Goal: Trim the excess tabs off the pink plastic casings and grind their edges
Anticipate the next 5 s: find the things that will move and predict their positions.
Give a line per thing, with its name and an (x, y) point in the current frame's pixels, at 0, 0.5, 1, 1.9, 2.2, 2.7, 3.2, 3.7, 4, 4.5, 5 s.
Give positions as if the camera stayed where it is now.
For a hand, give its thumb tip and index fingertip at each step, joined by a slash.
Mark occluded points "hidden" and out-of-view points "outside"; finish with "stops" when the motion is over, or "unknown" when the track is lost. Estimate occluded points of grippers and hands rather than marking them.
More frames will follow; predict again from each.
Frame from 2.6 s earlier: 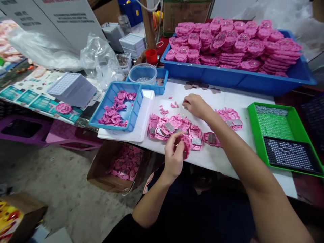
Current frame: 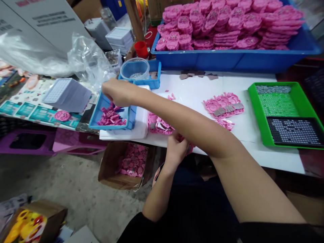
pink plastic casing with grey plate: (190, 148) (192, 138) (216, 146) (228, 151) (231, 151) (245, 154) (258, 163) (259, 161) (263, 165) (264, 164) (255, 164)
small pink plastic piece: hidden (151, 82) (228, 136) (226, 138) (230, 141) hidden hidden hidden hidden hidden hidden
left hand: (195, 134)/(190, 138) (193, 130)/(190, 128) (219, 135)/(215, 132) (231, 142)/(227, 137) (230, 144)/(229, 140) (239, 158)/(259, 152) (248, 162)/(267, 159) (248, 161)/(266, 157) (250, 163)/(271, 163) (255, 162)/(265, 159) (249, 155)/(247, 152)
right hand: (120, 97)/(114, 101) (155, 89)/(146, 88) (229, 137)/(231, 130) (229, 145)/(230, 138) (232, 148)/(237, 144) (247, 158)/(253, 151) (253, 164)/(255, 156) (256, 163)/(260, 156) (262, 165)/(263, 161) (268, 166)/(272, 161) (294, 162)/(293, 154)

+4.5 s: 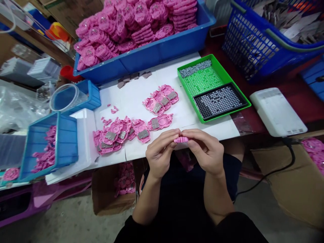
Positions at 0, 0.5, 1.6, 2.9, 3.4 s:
black perforated screw tray: (220, 102) (220, 102) (216, 102) (215, 102) (205, 83)
left hand: (177, 141)/(180, 135) (177, 135)/(179, 132) (177, 130)/(181, 123) (178, 131)/(182, 126) (178, 132)/(183, 126)
right hand: (188, 140)/(183, 135) (207, 127)/(201, 120) (234, 110)/(222, 110) (228, 110)/(200, 90) (222, 91)/(195, 73)

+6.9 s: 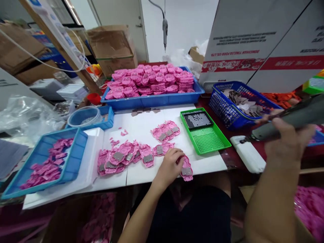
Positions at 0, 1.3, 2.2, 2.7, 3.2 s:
pink plastic casing with grey plate: (186, 168) (187, 156) stops
grey electric screwdriver: (289, 120) (211, 104) (200, 118) (193, 128) (204, 111)
left hand: (183, 157)/(186, 156) (189, 161)/(189, 149) (186, 160)/(189, 150) (186, 159)/(188, 150) (188, 162)/(191, 153)
right hand: (271, 116)/(281, 116) (195, 108)/(199, 115) unknown

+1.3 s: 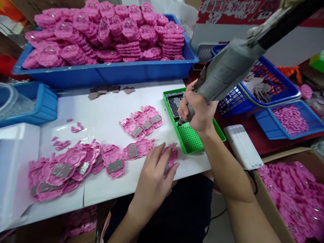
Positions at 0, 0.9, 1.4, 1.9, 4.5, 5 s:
pink plastic casing with grey plate: (172, 157) (170, 156) (170, 155) (170, 154) outside hidden
grey electric screwdriver: (223, 76) (203, 111) (190, 135) (213, 89) hidden hidden
left hand: (174, 163)/(175, 148) (170, 160)/(174, 149) (171, 159)/(173, 148) (172, 163)/(178, 151) (73, 234)/(70, 230) (129, 170)/(128, 166)

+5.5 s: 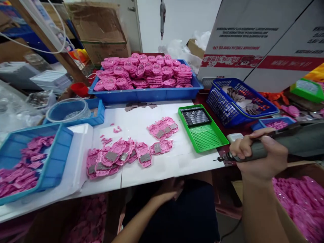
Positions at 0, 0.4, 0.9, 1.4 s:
pink plastic casing with grey plate: (161, 146) (161, 146) (161, 146) (180, 151)
grey electric screwdriver: (278, 144) (288, 132) (239, 105) (228, 105)
right hand: (261, 138)/(255, 138) (259, 130)/(253, 132) (221, 103)/(220, 111) (211, 103)/(212, 110)

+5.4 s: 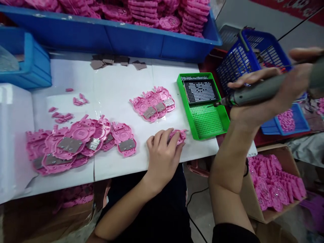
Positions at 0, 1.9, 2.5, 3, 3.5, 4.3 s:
pink plastic casing with grey plate: (177, 137) (184, 150) (183, 151) (179, 155) (70, 206) hidden
pink plastic casing with grey plate: (125, 139) (125, 139) (125, 139) (125, 139) (125, 139) (148, 140)
grey electric screwdriver: hidden (251, 139) (245, 124) (276, 136) (258, 81) hidden
left hand: (181, 143)/(180, 132) (180, 139)/(179, 137) (179, 138)/(178, 138) (176, 146)/(178, 145) (74, 194)/(71, 197) (155, 159)/(159, 151)

